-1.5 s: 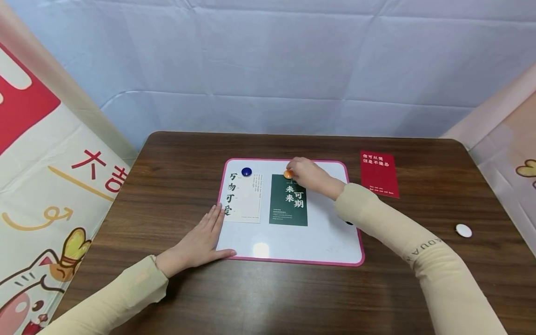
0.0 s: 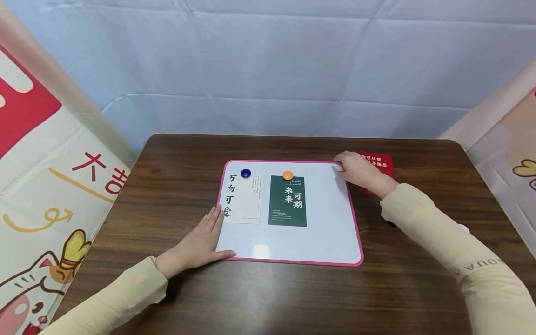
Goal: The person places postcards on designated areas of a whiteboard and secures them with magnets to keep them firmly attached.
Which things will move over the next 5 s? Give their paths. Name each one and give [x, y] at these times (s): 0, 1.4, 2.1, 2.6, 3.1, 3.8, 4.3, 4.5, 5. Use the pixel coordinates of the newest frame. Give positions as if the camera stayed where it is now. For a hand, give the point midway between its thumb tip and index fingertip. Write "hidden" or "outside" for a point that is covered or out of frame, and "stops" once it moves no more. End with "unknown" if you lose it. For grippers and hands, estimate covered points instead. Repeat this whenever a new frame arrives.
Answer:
right hand: [342, 168] [380, 162] [390, 173] [389, 172] [391, 173] [395, 173] [395, 167] [395, 162] [390, 157]

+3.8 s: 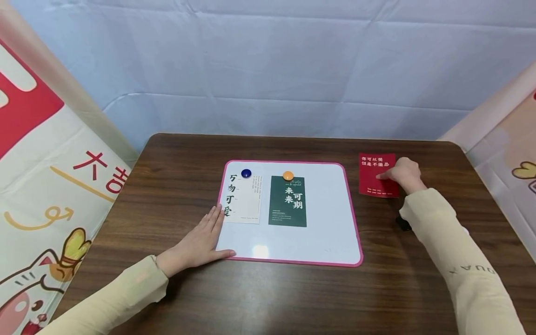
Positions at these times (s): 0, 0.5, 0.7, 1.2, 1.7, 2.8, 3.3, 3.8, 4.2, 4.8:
red postcard: [378, 175] [378, 171] [377, 169] [375, 168] [372, 168] [361, 174] [354, 179] [347, 184] [341, 189] [334, 193]
right hand: [394, 175] [394, 168] [395, 164] [390, 158] [386, 158] [374, 165] [367, 169] [360, 174] [355, 179] [349, 184]

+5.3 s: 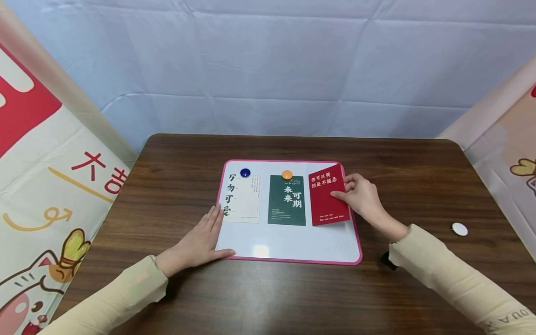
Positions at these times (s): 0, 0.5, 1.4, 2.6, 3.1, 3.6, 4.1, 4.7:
right hand: [345, 187] [346, 194] [346, 197] [347, 200] [356, 195] [376, 196] [395, 197] [414, 200]

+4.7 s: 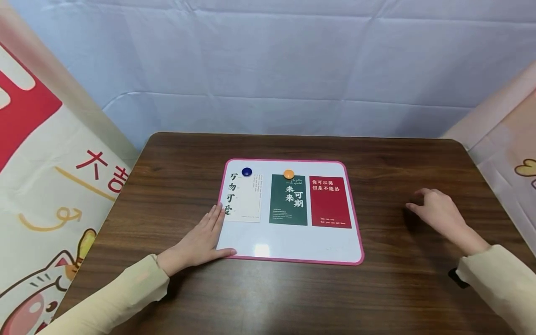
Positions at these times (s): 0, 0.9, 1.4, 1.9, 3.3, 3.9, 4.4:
white round magnet: hidden hidden hidden hidden [384, 194] [361, 188] [344, 182]
right hand: [416, 200] [450, 211] unknown

